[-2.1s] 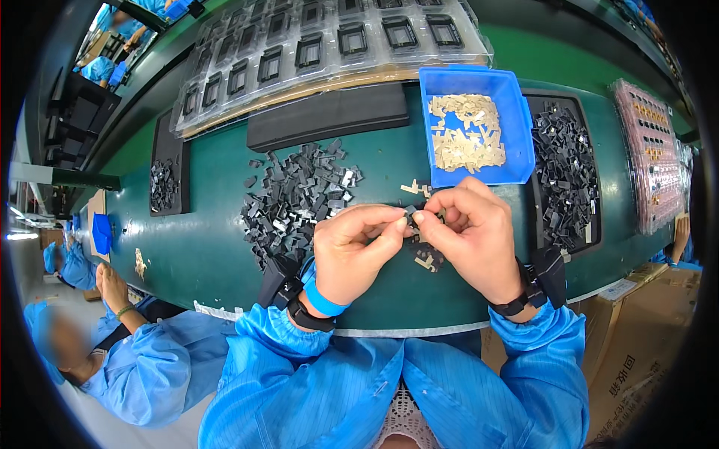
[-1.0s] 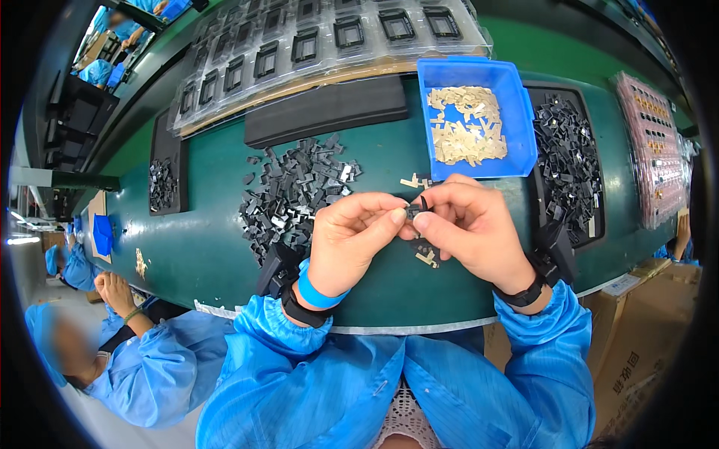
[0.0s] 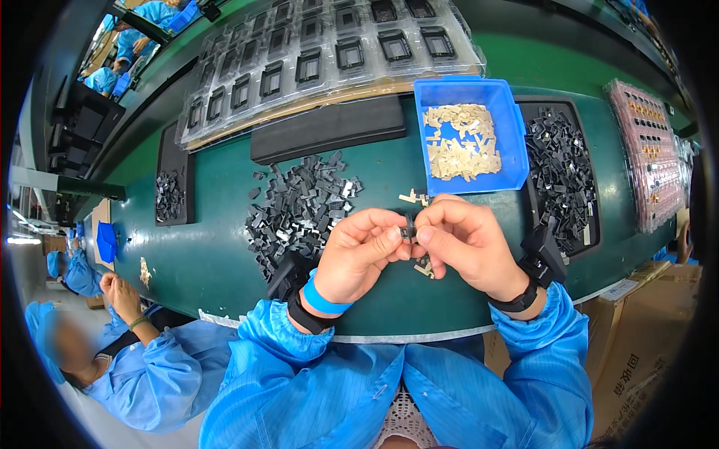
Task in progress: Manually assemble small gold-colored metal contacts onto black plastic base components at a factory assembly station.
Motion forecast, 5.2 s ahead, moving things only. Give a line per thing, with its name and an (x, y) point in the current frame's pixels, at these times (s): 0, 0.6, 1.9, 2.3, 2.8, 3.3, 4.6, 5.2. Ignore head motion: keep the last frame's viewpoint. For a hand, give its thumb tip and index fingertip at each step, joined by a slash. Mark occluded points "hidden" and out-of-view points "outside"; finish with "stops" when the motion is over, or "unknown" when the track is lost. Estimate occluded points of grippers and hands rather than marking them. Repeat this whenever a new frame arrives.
small black plastic base: (409, 230) (409, 217) (408, 229) (432, 229) (589, 173) hidden hidden hidden
gold and black adhesive contact strip: hidden hidden hidden hidden hidden hidden (423, 220) (409, 224)
left hand: (389, 232)/(402, 219) (390, 233)/(403, 218) (399, 241)/(401, 210) (401, 240)/(395, 190) (392, 230)/(378, 182) (396, 222)/(389, 183) (415, 235)/(420, 219) (406, 233)/(407, 229)
right hand: (420, 232)/(415, 238) (414, 234)/(419, 228) (416, 224)/(417, 238) (445, 222)/(445, 227) (591, 165)/(587, 166) (453, 227)/(458, 222) (433, 223)/(433, 203) (419, 227)/(420, 222)

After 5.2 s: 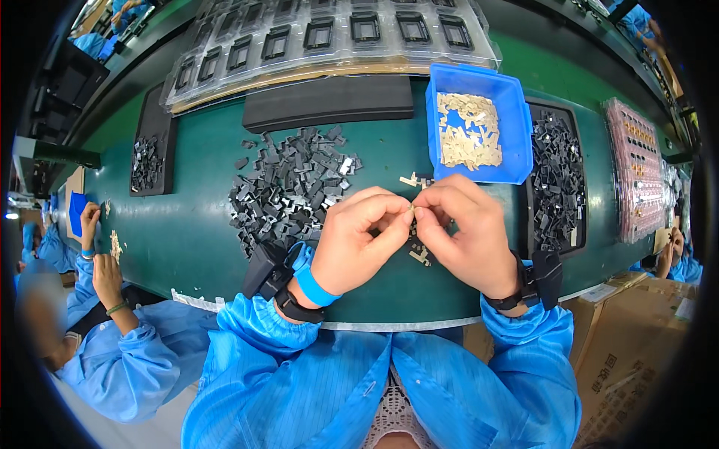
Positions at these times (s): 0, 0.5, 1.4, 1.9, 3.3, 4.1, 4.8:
gold and black adhesive contact strip: (412, 209) (418, 211) (421, 212) (418, 211) (433, 254) (517, 135) (510, 135)
left hand: (408, 218)/(408, 213) (406, 220)/(407, 212) (410, 220)/(411, 219) (403, 208)/(412, 221) (419, 256)/(419, 245) (452, 139)/(452, 134) (347, 243)/(338, 226)
right hand: (423, 212)/(425, 207) (426, 212)/(430, 206) (485, 155)/(489, 153) (465, 176)/(468, 163) (418, 245)/(431, 238) (512, 143)/(510, 142) (509, 143)/(506, 140)

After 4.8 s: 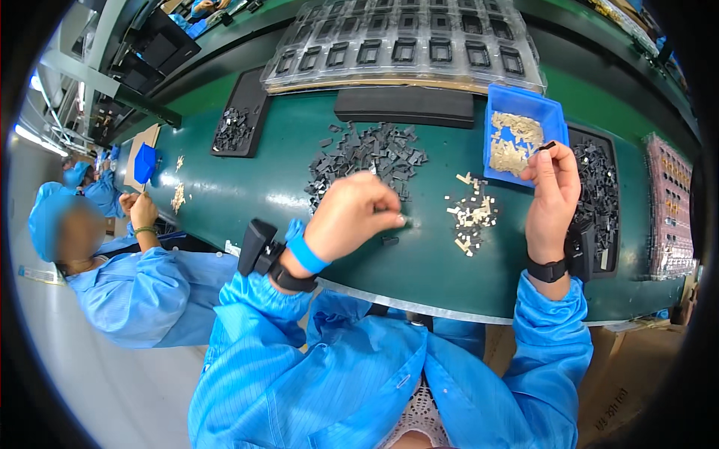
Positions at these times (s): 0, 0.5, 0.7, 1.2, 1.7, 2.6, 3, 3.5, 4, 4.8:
gold and black adhesive contact strip: (546, 146) (497, 153) (453, 177) (455, 172) (471, 155) (460, 187) (455, 190) stops
small black plastic base: (402, 219) (414, 211) (441, 198) (450, 202) (452, 191) (445, 180) (449, 186) stops
left hand: (401, 222)/(397, 206) (407, 219)/(410, 205) (430, 200)/(441, 181) (441, 196)/(452, 171) (438, 193)/(446, 177) (434, 188)/(439, 176) (437, 193)/(440, 183) stops
right hand: (544, 152)/(542, 151) (493, 171)/(499, 158) (452, 195)/(463, 174) (447, 217)/(459, 172) (451, 201)/(475, 156) (462, 190)/(469, 190) (462, 192)/(468, 193) (462, 194)/(468, 193) stops

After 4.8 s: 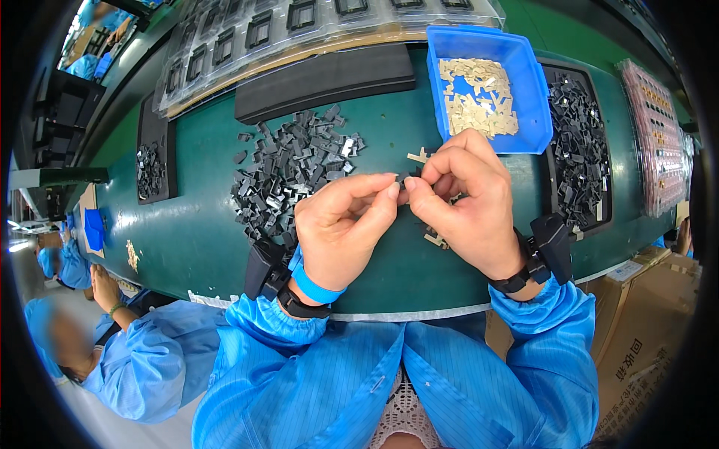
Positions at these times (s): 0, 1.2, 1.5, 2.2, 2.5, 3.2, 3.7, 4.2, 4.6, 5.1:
small black plastic base: (402, 183) (406, 181) (406, 191) (404, 189) (406, 170) (411, 188) (406, 192) (403, 187) (586, 144) hidden
left hand: (390, 194)/(391, 179) (387, 187)/(392, 172) (391, 192)/(400, 179) (381, 190)/(393, 179) (389, 195)/(401, 181) (393, 203)/(400, 182) (400, 209)/(401, 179) (391, 196)/(376, 147) (398, 193)/(377, 139) (394, 184)/(382, 142)
right hand: (415, 185)/(431, 181) (412, 192)/(420, 180) (416, 192)/(424, 196) (418, 189)/(412, 198) (411, 192)/(417, 190) (425, 184)/(416, 190) (414, 193)/(419, 197) (418, 188)/(421, 191) (584, 144)/(588, 148) (454, 202)/(455, 190)

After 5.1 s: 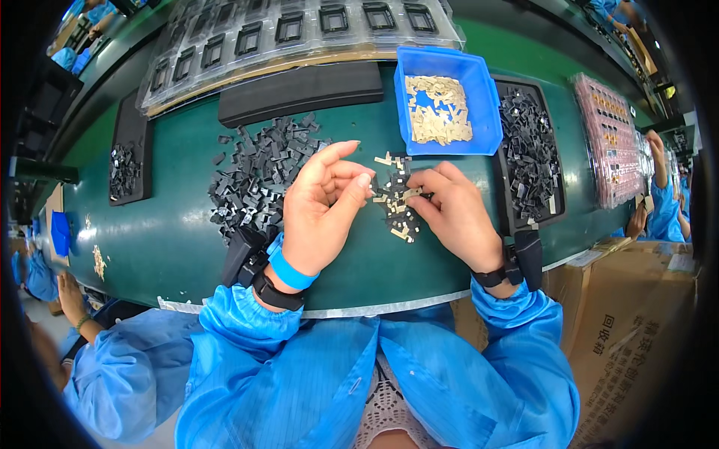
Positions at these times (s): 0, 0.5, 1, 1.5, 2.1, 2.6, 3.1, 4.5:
gold and black adhesive contact strip: (411, 193) (413, 193) (381, 184) (387, 195) (381, 188) (390, 204) (398, 213) (450, 117)
left hand: (365, 182)/(354, 145) (384, 199)/(383, 178) (375, 192)/(377, 191) (378, 202)/(377, 193) (369, 190)/(373, 194) (375, 195)/(383, 211) (384, 215)/(380, 203) (387, 142)/(379, 140)
right hand: (416, 201)/(417, 190) (425, 198)/(424, 179) (391, 188)/(393, 183) (398, 194)/(402, 191) (441, 140)/(439, 124) (391, 198)/(391, 186) (389, 205)/(392, 197) (446, 125)/(445, 130)

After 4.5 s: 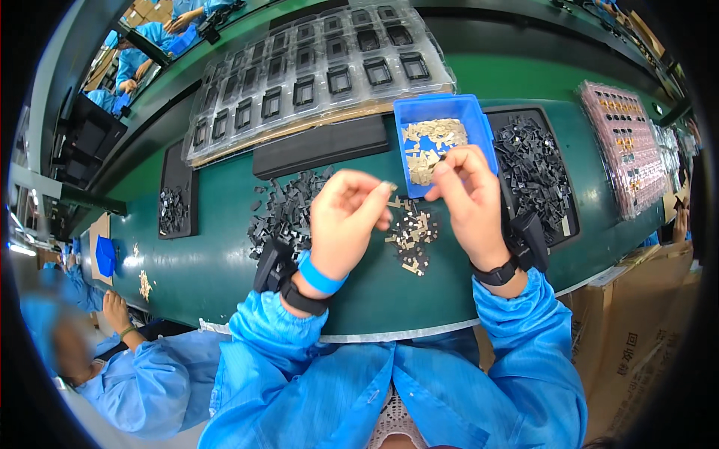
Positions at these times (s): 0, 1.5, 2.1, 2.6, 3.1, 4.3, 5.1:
gold and black adhesive contact strip: (443, 158) (407, 189) (404, 195) (383, 173) (405, 188) (391, 223) (389, 222)
small black plastic base: hidden (387, 234) (395, 236) (382, 217) (381, 216) (386, 222) (384, 224)
left hand: (389, 187)/(382, 186) (383, 242)/(377, 229) (393, 245)/(388, 237) (370, 225)/(376, 209) (369, 224)/(374, 214) (376, 235)/(377, 221) (375, 238)/(377, 224)
right hand: (439, 167)/(440, 170) (406, 198)/(410, 191) (405, 206)/(409, 196) (391, 225)/(392, 180) (401, 213)/(404, 195) (397, 227)/(404, 223) (395, 229)/(405, 225)

